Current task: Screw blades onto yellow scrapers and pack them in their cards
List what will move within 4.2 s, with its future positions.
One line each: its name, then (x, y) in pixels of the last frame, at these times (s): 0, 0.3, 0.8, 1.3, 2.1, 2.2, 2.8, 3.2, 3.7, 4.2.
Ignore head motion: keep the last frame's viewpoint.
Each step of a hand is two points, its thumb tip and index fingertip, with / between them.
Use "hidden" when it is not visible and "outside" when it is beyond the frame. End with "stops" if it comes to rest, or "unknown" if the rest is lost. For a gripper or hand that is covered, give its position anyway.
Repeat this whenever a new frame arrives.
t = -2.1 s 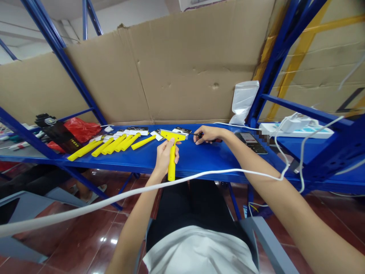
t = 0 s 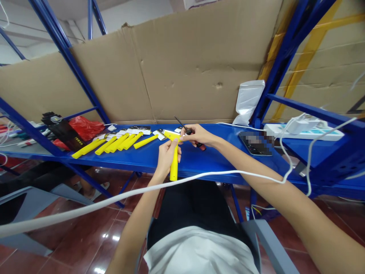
yellow scraper: (175, 151) (175, 151) (175, 149) (176, 151) (180, 153) (181, 155) (181, 157) stops
red and black screwdriver: (191, 134) (191, 135) (198, 129) (204, 138) (198, 134) (198, 132) (195, 135) (194, 136) stops
left hand: (180, 137)/(181, 144) (181, 137)/(181, 145) (179, 136)/(182, 146) (182, 140)/(184, 148) (186, 142)/(187, 152) (188, 143)/(189, 151) (189, 145)/(190, 154) (190, 146)/(191, 156) stops
right hand: (178, 141)/(183, 136) (179, 141)/(184, 134) (188, 138)/(192, 134) (197, 145)/(198, 144) (189, 137)/(192, 138) (187, 136)/(191, 137) (182, 138)/(184, 139) (180, 143)/(186, 142) (180, 144)/(188, 144) (180, 145)/(188, 146)

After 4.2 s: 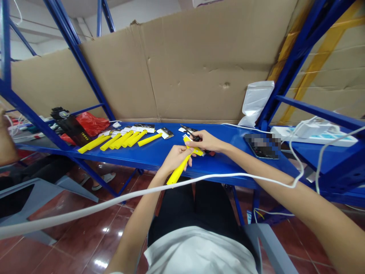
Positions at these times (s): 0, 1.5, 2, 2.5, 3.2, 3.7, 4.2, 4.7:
yellow scraper: (185, 158) (186, 158) (185, 157) (189, 151) (187, 152) (175, 146) (162, 144) (165, 144)
red and black screwdriver: (197, 139) (198, 139) (198, 138) (202, 138) (200, 137) (207, 128) (209, 135) (208, 136)
left hand: (195, 148)/(195, 156) (195, 148)/(195, 157) (197, 147)/(191, 147) (189, 152)/(197, 143) (186, 157)/(198, 150) (183, 142)/(176, 136) (166, 138)/(164, 127) (169, 139)/(167, 128)
right hand: (184, 144)/(192, 145) (186, 143)/(192, 146) (188, 142)/(194, 145) (189, 138)/(196, 143) (188, 140)/(194, 145) (193, 128)/(198, 130) (202, 143)/(205, 141) (202, 142)/(204, 142)

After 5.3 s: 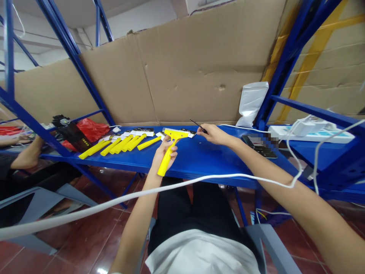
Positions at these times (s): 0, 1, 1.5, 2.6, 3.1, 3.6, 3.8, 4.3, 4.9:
yellow scraper: (170, 148) (177, 149) (177, 150) (178, 150) (175, 149) stops
red and black screwdriver: (204, 130) (201, 135) (201, 135) (201, 136) (204, 131) (204, 130) (205, 130) (197, 123) (202, 120)
left hand: (173, 142)/(169, 136) (181, 142)/(178, 136) (183, 143)/(178, 137) (183, 142)/(178, 136) (178, 141)/(174, 136) (178, 140)/(174, 135) (178, 140)/(174, 135) (177, 141)/(172, 137) (176, 141)/(171, 137)
right hand: (198, 133)/(198, 134) (188, 140)/(190, 138) (186, 141)/(190, 138) (186, 140)/(192, 139) (194, 124)/(201, 122) unknown

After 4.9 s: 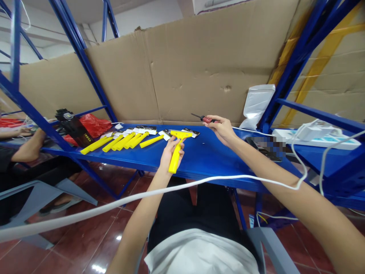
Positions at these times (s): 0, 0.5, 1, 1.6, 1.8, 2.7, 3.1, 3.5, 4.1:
red and black screwdriver: (207, 120) (213, 114) (212, 115) (210, 116) (210, 117) (209, 117) (209, 117) (209, 118) (207, 120)
right hand: (204, 125)/(207, 117) (213, 111)/(226, 107) (211, 112)/(225, 98) (208, 115)/(221, 99) (207, 116)/(220, 100) (206, 117)/(220, 100) (206, 120)/(220, 100) (206, 120)/(219, 101) (205, 125)/(218, 104)

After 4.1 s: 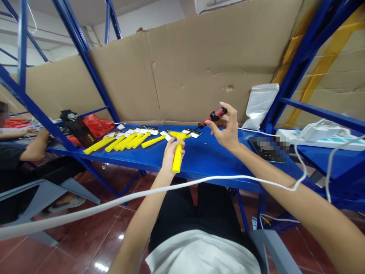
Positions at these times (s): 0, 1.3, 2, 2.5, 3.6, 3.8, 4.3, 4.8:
right hand: (207, 125)/(220, 104) (208, 125)/(221, 102) (208, 125)/(220, 102) (208, 121)/(219, 99) (210, 123)/(223, 95) (211, 122)/(225, 94) (208, 124)/(222, 97) (211, 123)/(226, 94)

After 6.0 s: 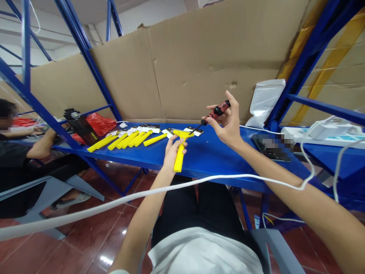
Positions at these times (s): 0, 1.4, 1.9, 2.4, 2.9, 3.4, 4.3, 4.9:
right hand: (209, 123)/(226, 93) (208, 124)/(221, 96) (207, 123)/(220, 97) (207, 123)/(219, 96) (208, 122)/(218, 97) (208, 124)/(217, 101) (208, 123)/(220, 101) (208, 124)/(222, 96)

